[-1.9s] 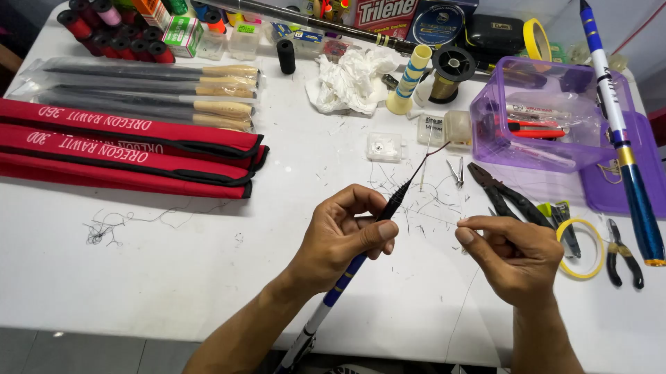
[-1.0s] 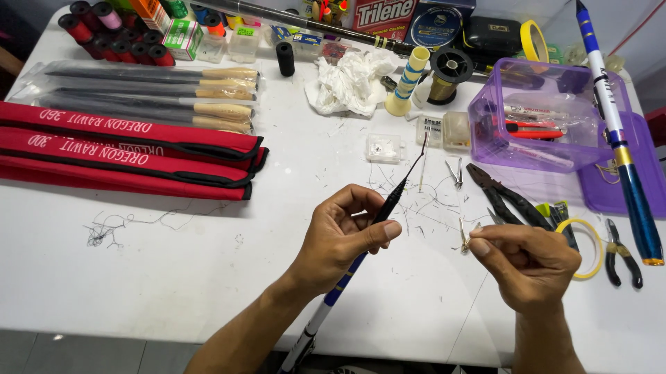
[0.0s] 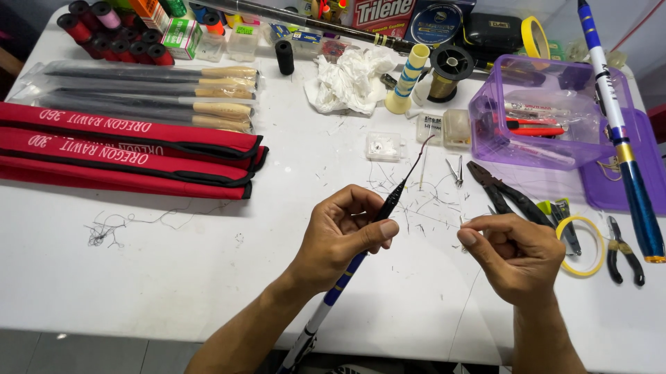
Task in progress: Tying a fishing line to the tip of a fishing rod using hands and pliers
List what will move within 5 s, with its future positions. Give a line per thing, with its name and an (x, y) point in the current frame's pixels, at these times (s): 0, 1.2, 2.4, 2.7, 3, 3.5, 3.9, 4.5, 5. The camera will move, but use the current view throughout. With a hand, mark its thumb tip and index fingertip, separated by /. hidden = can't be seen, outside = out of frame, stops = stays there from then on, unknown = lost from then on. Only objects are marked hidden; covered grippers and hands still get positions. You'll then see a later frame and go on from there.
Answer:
blue and white telescopic fishing rod: (331, 298) (329, 301) (334, 303) (334, 305) (334, 308) (335, 311) (336, 313) (335, 307) (319, 301)
thin fishing line: (461, 229) (462, 238) (463, 237) (463, 238) (459, 237) (456, 239) (448, 240) (433, 246) (425, 259)
left hand: (393, 228)/(382, 211) (393, 229)/(384, 218) (389, 217)/(407, 228) (389, 219)/(409, 234) (397, 239)/(409, 237) (398, 226)/(414, 246) (412, 232)/(414, 219) (404, 221)/(409, 217) (376, 208)/(381, 209)
right hand: (463, 231)/(470, 228) (464, 238)/(470, 237) (465, 238)/(474, 236) (465, 238)/(474, 236) (460, 238)/(468, 234) (458, 240)/(464, 238) (451, 242)/(455, 239) (436, 247)/(439, 245) (431, 187)/(426, 180)

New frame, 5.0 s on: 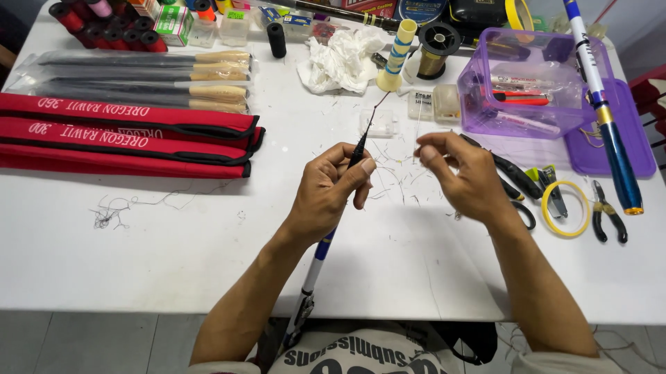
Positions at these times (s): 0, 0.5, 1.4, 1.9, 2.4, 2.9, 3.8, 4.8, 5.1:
blue and white telescopic fishing rod: (322, 252) (306, 250) stops
thin pale stick: (418, 125) (419, 117) (441, 138) (442, 136) (442, 135) (415, 169) (398, 176) (438, 128) (428, 117)
thin fishing line: (418, 208) (380, 236) (380, 233) (380, 233) (381, 233) (376, 235) stops
left hand: (371, 164)/(376, 166) (349, 156)/(354, 156) (351, 157)/(357, 157) (354, 159)/(359, 159) (357, 160)/(362, 161) (364, 164)/(362, 171) (366, 166)/(368, 171) (362, 167)/(365, 168) (357, 163)/(362, 165)
right hand: (422, 147)/(417, 143) (415, 129)/(421, 135) (400, 138)/(402, 142) (400, 139)/(401, 141) (400, 138)/(401, 141) (433, 175)/(439, 176) (415, 181)/(421, 181) (445, 133)/(447, 135) (430, 129)/(435, 132)

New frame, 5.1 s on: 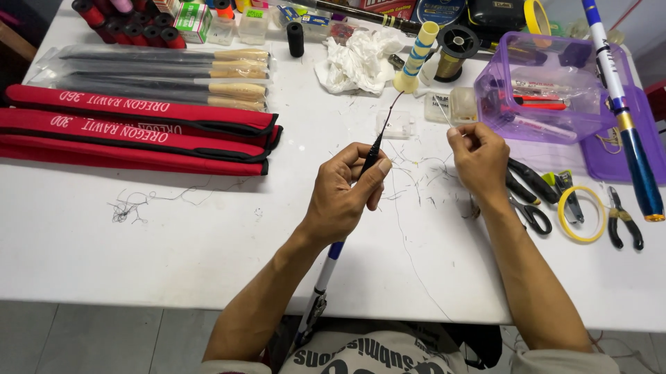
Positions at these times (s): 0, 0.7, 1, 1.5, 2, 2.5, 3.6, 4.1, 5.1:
blue and white telescopic fishing rod: (334, 252) (335, 254) (334, 254) (338, 254) (343, 253) (345, 254) (348, 254) (352, 252) (354, 252)
thin pale stick: (448, 121) (439, 123) (439, 135) stops
brass-colored nail clipper: (473, 208) (473, 208) (473, 208) (473, 208) (473, 208) (473, 208) (473, 208) (473, 208) (477, 190)
thin fishing line: (402, 239) (402, 242) (403, 241) (420, 176) (425, 171) (426, 171) (424, 254) (424, 249) (421, 243)
left hand: (387, 165)/(392, 167) (389, 168)/(394, 170) (388, 166)/(392, 166) (393, 169)/(395, 167) (397, 169)/(391, 169) (385, 161)/(391, 167) (403, 173)/(399, 166) (407, 178)/(393, 159) (412, 177)/(402, 164)
right hand: (451, 132)/(455, 136) (420, 128)/(433, 143) (422, 174)/(386, 160) (427, 174)/(420, 178) (432, 171)/(427, 174) (432, 170)/(426, 174) (475, 197)/(482, 175) (534, 216)/(531, 208) (469, 180)/(475, 192)

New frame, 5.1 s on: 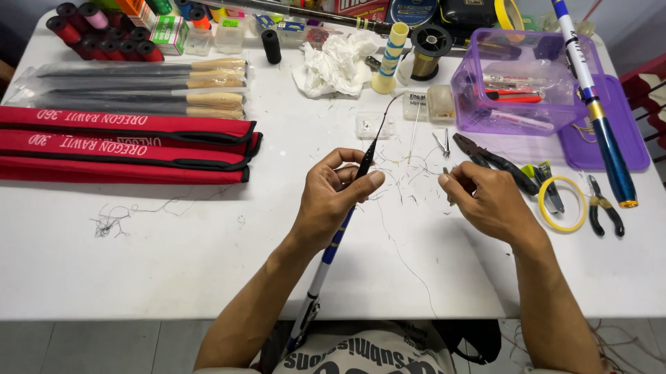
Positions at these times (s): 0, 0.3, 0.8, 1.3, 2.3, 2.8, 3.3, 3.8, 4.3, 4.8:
brass-colored nail clipper: (450, 187) (439, 179) (428, 170) (419, 184) (411, 193) (408, 192) (407, 192) (407, 192) (437, 172) (428, 201)
left hand: (380, 178)/(372, 166) (373, 171)/(372, 166) (381, 181)/(383, 169) (390, 187)/(392, 174) (393, 195)/(396, 195) (393, 197)/(392, 197) (393, 197)/(393, 196) (394, 198)/(392, 197) (389, 194)/(390, 191) (384, 185)/(382, 182)
right hand: (443, 178)/(450, 190) (419, 177)/(431, 188) (428, 187)/(451, 150) (409, 201)/(439, 182) (403, 211)/(433, 194) (401, 210)/(429, 193) (401, 211)/(427, 197) (402, 211)/(428, 198) (428, 174)/(448, 138) (406, 208)/(388, 187)

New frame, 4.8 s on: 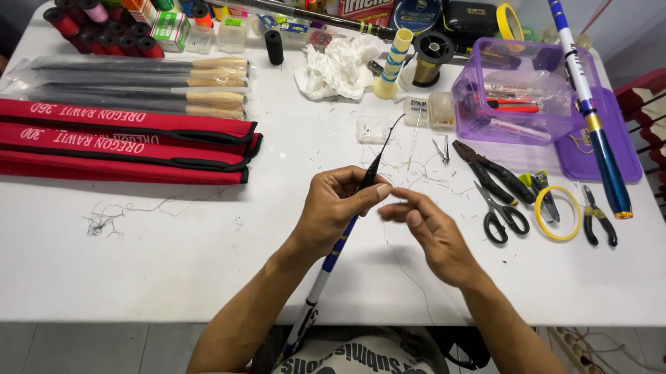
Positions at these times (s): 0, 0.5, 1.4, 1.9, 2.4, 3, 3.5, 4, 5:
blue and white telescopic fishing rod: (328, 264) (318, 254) (313, 251) (317, 255) (321, 253) (323, 257) (333, 244) (341, 230) (352, 235)
brass-colored nail clipper: (430, 206) (421, 228) stops
thin fishing line: (395, 256) (488, 223) (485, 204) (526, 246) stops
left hand: (389, 189)/(386, 185) (365, 172)/(363, 173) (353, 165)/(353, 166) (367, 171)/(358, 139) (357, 175)/(352, 141) (375, 174)/(364, 147) (385, 177)/(380, 167) (372, 165)/(382, 168) (390, 192)/(397, 175)
right hand: (409, 213)/(390, 190) (568, 260)/(554, 267) (655, 243)/(656, 253) (624, 253)/(632, 242) unknown

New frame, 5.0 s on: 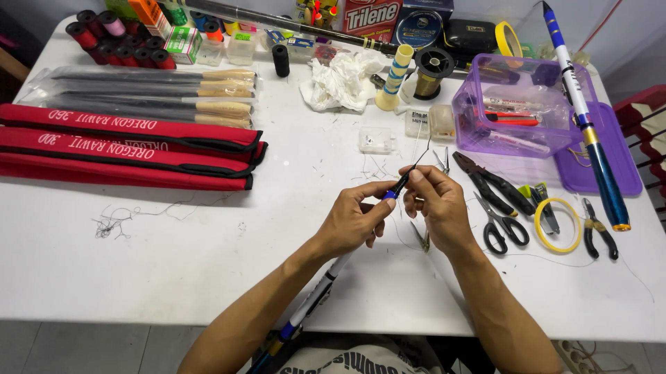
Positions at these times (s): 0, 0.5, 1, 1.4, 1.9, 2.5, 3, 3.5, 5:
blue and white telescopic fishing rod: (354, 243) (356, 243) (357, 246) (359, 247) (357, 250) (335, 269) (322, 277) (319, 269) (315, 268)
left hand: (392, 202)/(399, 186) (397, 203)/(394, 192) (398, 204)/(392, 192) (398, 205)/(394, 195) (397, 206)/(397, 198) (371, 232)/(373, 221) (361, 223)/(362, 224) (376, 189)/(373, 201) (381, 208)/(377, 192)
right hand: (415, 173)/(401, 172) (411, 178)/(403, 182) (408, 181)/(398, 188) (406, 185)/(402, 194) (417, 179)/(410, 182) (407, 181)/(398, 183) (397, 177)/(388, 176) (398, 165)/(391, 165) (401, 212)/(418, 199)

